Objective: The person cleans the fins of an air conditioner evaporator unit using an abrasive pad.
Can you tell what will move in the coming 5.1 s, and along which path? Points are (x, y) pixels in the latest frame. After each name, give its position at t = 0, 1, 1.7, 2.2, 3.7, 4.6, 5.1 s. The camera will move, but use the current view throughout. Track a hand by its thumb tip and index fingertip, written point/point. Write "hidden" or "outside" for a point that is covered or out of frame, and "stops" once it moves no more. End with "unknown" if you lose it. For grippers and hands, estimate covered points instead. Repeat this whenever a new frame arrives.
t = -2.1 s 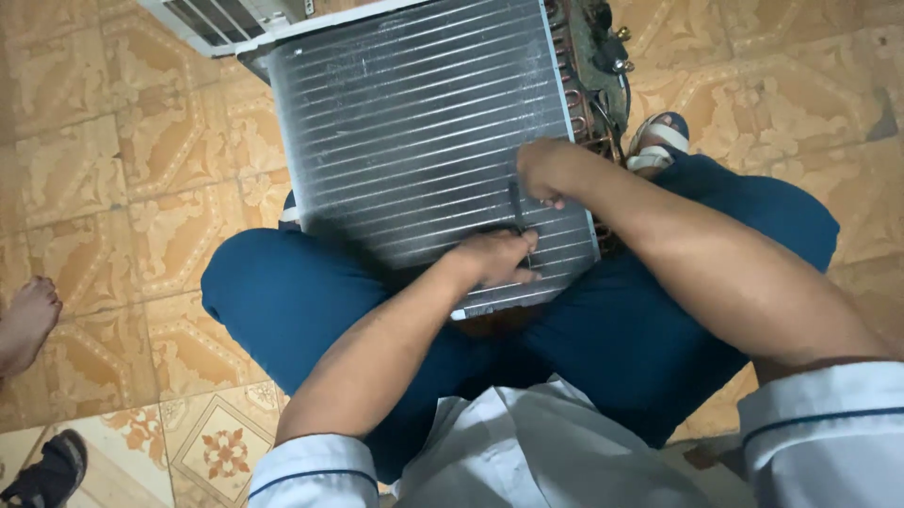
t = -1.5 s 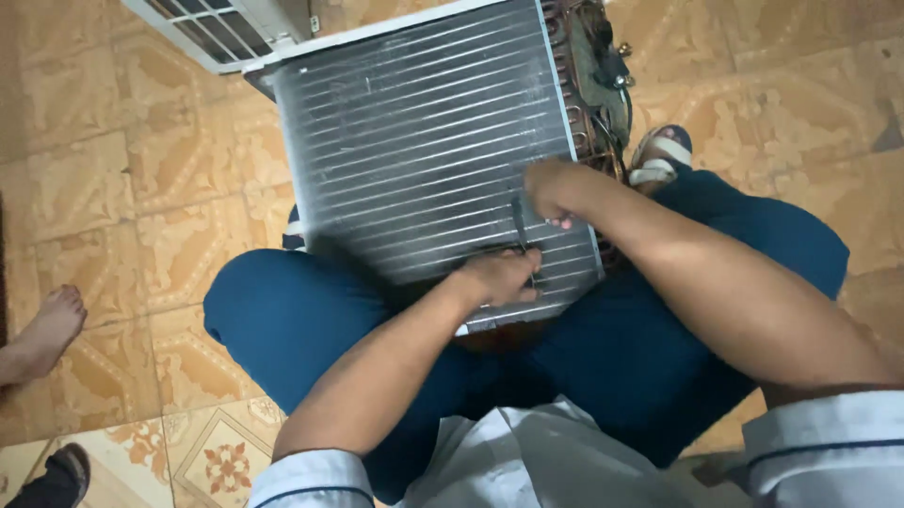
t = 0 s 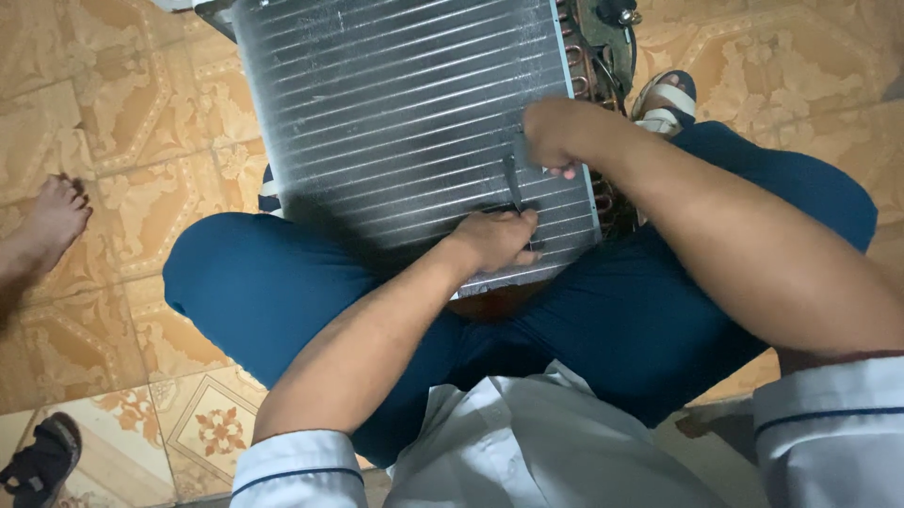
right hand: (546, 159)/(554, 176) (557, 169)/(559, 172) (552, 160)/(556, 170) (550, 160)/(554, 168) (575, 151)/(568, 147) (556, 163)/(555, 165) (570, 165)/(562, 159)

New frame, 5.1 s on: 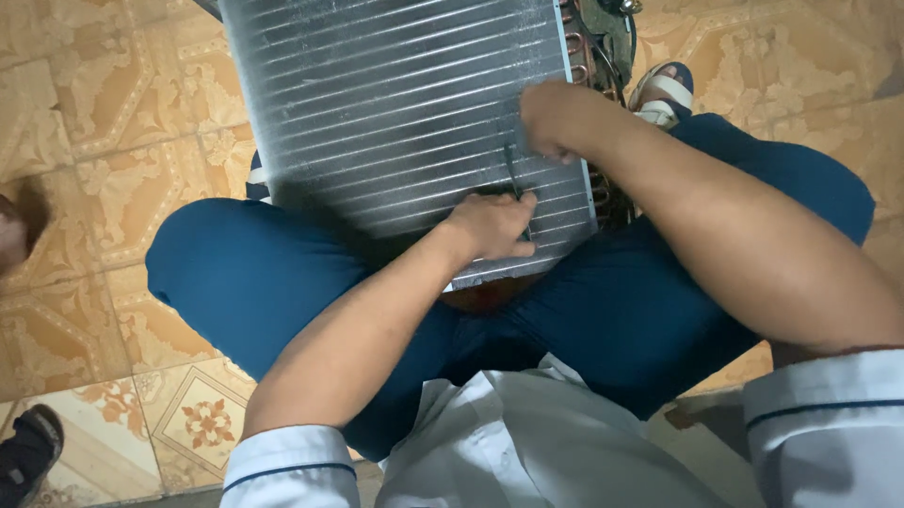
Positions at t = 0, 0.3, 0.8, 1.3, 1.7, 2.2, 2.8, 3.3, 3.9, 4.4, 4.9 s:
thin dark metal blade tool: (513, 176) (511, 174) (509, 173) (511, 172) (510, 168) (511, 171) (512, 170) (510, 168) (507, 162) (512, 157) (509, 166)
right hand: (569, 153)/(561, 147) (559, 146)/(557, 152) (562, 148)/(557, 148) (569, 149)/(561, 151) (561, 148)/(559, 152) (556, 151)/(556, 157) (561, 150)/(557, 149) (552, 143)/(552, 147) (556, 147)/(555, 154) (554, 141)/(551, 142) (561, 140)/(559, 147)

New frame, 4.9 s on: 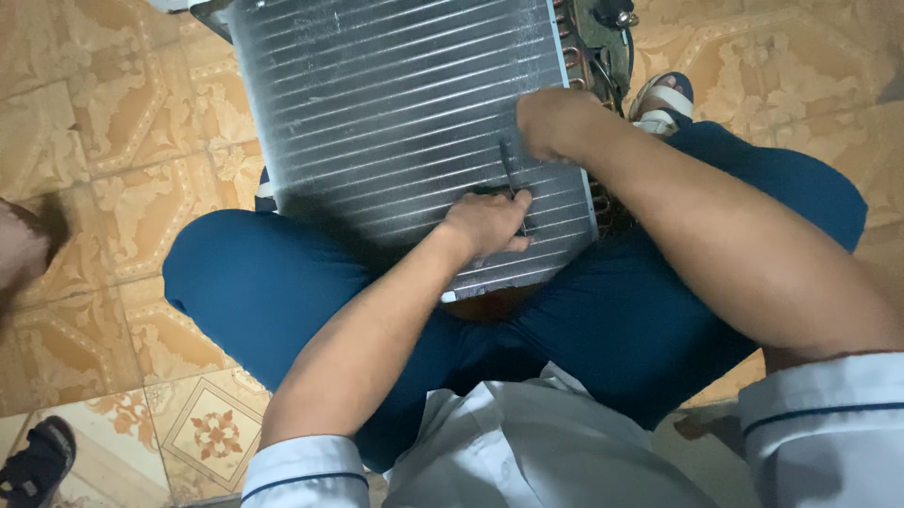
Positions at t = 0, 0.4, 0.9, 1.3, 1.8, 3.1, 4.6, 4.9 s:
gray abrasive pad: (521, 143) (521, 137) (519, 140) (514, 147) (489, 71) (532, 112) (530, 110) (537, 114)
thin dark metal blade tool: (508, 174) (510, 172) (509, 169) (512, 172) (509, 176) (504, 152) (482, 122) (494, 131)
left hand: (526, 244)/(514, 205) (527, 244)/(512, 209) (530, 243)/(516, 209) (531, 242)/(518, 207) (528, 247)/(516, 209) (519, 223)/(507, 184) (480, 160)/(463, 96) (492, 175)/(477, 105)
right hand: (559, 147)/(558, 154) (560, 145)/(556, 149) (559, 150)/(547, 144) (554, 148)/(546, 149) (513, 64)/(499, 51) (566, 116)/(559, 107) (560, 119)/(559, 110) (572, 122)/(568, 110)

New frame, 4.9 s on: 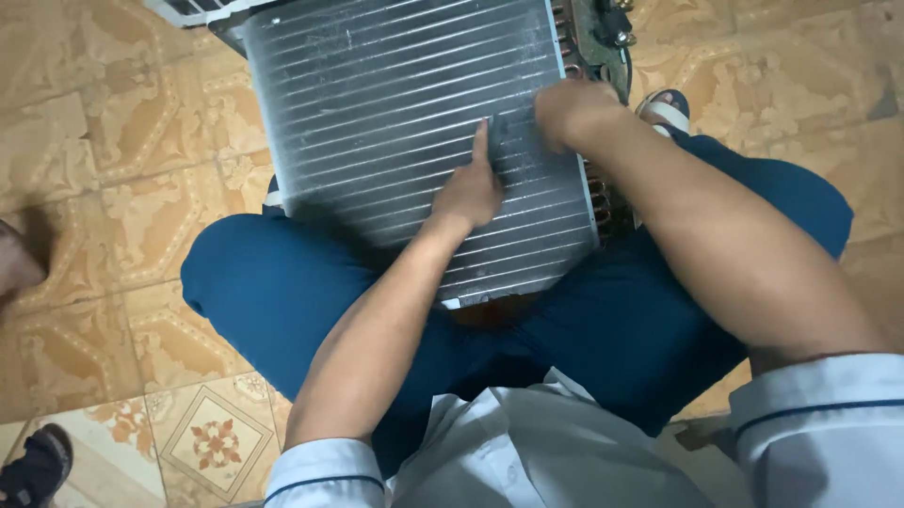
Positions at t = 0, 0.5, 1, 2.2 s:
gray abrasive pad: (535, 131) (528, 143) (528, 143) (532, 149)
thin dark metal blade tool: (494, 145) (503, 162) (502, 168) (501, 170)
left hand: (491, 187)/(478, 121) (490, 201)/(476, 154) stops
right hand: (568, 139)/(564, 128) (565, 144)/(565, 146) stops

